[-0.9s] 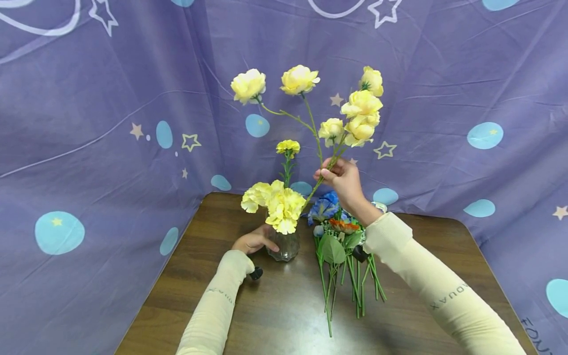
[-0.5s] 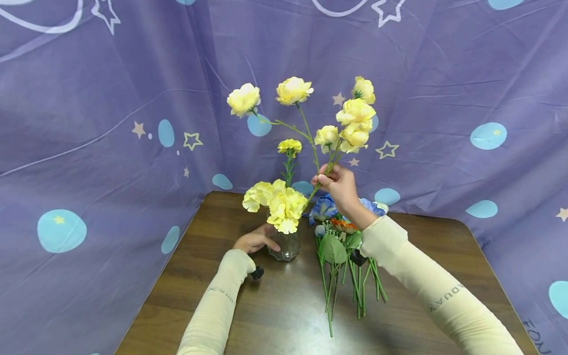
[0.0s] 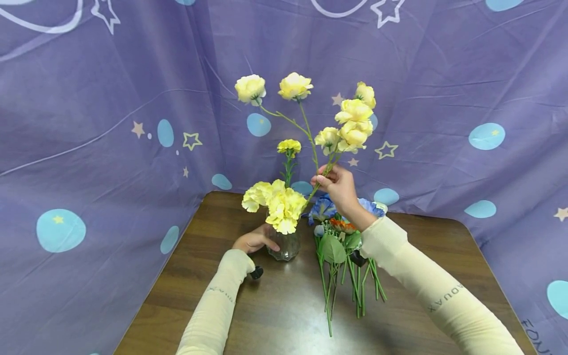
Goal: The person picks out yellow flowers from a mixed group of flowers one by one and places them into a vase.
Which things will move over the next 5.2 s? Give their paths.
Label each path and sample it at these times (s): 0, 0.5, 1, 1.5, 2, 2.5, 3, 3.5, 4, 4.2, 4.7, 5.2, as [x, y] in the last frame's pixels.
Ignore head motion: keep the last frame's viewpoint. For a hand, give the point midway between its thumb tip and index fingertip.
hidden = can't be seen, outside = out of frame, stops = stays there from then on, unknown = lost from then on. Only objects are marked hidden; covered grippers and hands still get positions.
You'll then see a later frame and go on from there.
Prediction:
branched yellow rose spray: [324, 138] [313, 145] [312, 150] [315, 155] [315, 158] [307, 162] [306, 164] [305, 164] [303, 165] [303, 166] stops
right hand: [311, 174] [302, 181] [299, 186] [296, 191] [296, 193] [293, 199] [292, 201] [292, 200] [289, 202] [289, 204] stops

